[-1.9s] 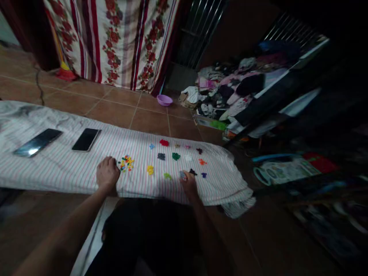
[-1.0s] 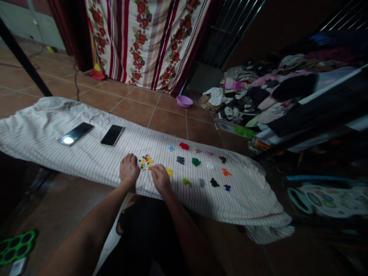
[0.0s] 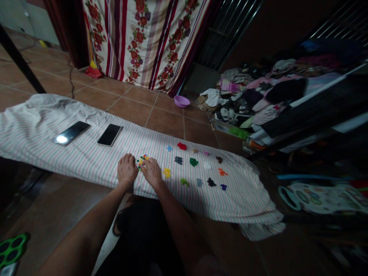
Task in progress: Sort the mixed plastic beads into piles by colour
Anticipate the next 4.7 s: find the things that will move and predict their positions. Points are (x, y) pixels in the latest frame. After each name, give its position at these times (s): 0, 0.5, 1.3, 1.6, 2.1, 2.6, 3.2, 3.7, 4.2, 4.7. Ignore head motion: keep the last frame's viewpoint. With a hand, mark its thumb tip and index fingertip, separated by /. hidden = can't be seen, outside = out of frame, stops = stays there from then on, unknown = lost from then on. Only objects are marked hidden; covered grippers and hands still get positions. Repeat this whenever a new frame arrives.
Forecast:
light blue bead: hidden (146, 161) (173, 147) (173, 146) (170, 147) hidden hidden hidden hidden hidden
light blue bead: hidden hidden hidden hidden hidden hidden (144, 155) (147, 153) (162, 148) (166, 147)
right hand: (142, 166)/(141, 166) (149, 164)/(147, 161) (174, 149)/(171, 147) (174, 148)/(171, 146) (173, 149)/(168, 146) (165, 149)/(160, 147) (147, 155)/(143, 155) (149, 155)/(147, 153) (163, 149)/(161, 148) unknown

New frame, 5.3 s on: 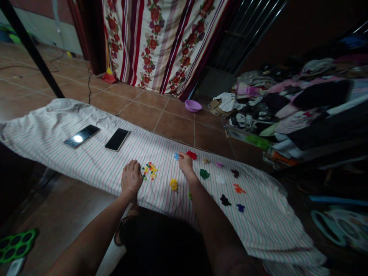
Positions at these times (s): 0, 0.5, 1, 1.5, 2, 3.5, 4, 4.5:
pink bead: hidden hidden (148, 163) (154, 161) (158, 163) hidden (223, 167) (223, 167)
right hand: (181, 158)/(177, 154) (166, 158)/(162, 157) (152, 164)/(151, 165) (155, 163)/(154, 161) (159, 164)/(157, 164) unknown

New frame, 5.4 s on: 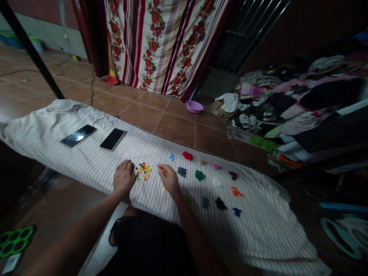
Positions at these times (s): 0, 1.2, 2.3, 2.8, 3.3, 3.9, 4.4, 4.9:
yellow bead: hidden hidden (146, 168) (167, 170) (169, 176) hidden hidden hidden
right hand: (160, 170)/(157, 167) (143, 175)/(141, 170) (149, 171)/(145, 169) (169, 174)/(167, 170) (172, 182)/(168, 176) (171, 183)/(170, 172) (162, 185)/(158, 179) (164, 183)/(161, 177)

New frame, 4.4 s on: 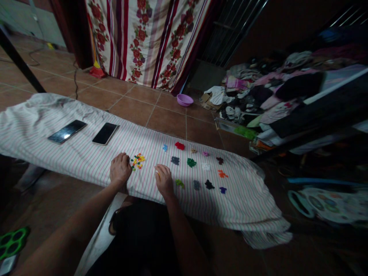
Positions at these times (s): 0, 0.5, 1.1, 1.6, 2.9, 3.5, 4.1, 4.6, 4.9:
yellow bead: hidden hidden hidden hidden (142, 162) (160, 165) (161, 170) hidden hidden
left hand: (127, 161)/(129, 158) (127, 163)/(128, 158) (126, 173)/(127, 164) (130, 188)/(130, 173) (132, 184)/(131, 171) stops
right hand: (157, 173)/(154, 168) (159, 171)/(156, 166) (163, 185)/(158, 179) (144, 182)/(138, 178) (144, 166)/(141, 163) (163, 168)/(158, 165) (164, 174)/(160, 170) (158, 176)/(160, 168) (155, 176)/(157, 166)

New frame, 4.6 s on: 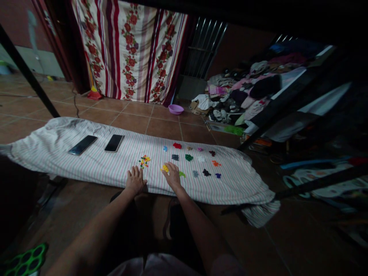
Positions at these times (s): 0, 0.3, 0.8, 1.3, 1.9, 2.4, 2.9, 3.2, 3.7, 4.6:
left hand: (145, 179)/(141, 169) (145, 180)/(141, 169) (145, 180)/(141, 169) (140, 173)/(141, 173) (142, 170)/(141, 167) (140, 172)/(134, 166) (139, 162)/(135, 154) (136, 160)/(132, 153) stops
right hand: (164, 170)/(164, 164) (161, 172)/(162, 163) (162, 168)/(159, 169) (163, 167)/(160, 169) (161, 168)/(160, 167) (160, 168)/(161, 163) (161, 167)/(161, 164) (162, 167)/(161, 164) (165, 165)/(163, 162) (145, 164)/(143, 165)

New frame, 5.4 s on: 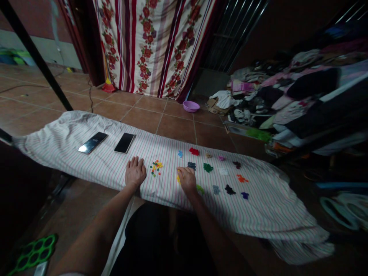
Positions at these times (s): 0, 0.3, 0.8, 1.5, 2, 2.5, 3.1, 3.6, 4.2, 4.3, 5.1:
yellow bead: (177, 169) (183, 169) (185, 171) (183, 174) hidden hidden hidden hidden hidden hidden hidden
right hand: (179, 170)/(175, 170) (186, 172)/(182, 171) (188, 174)/(183, 171) (186, 178)/(182, 174) (182, 178)/(177, 174) (174, 179)/(171, 175) (173, 178)/(170, 177) (184, 177)/(180, 173) (184, 176)/(181, 170) (184, 175)/(181, 170) (184, 186)/(180, 179)

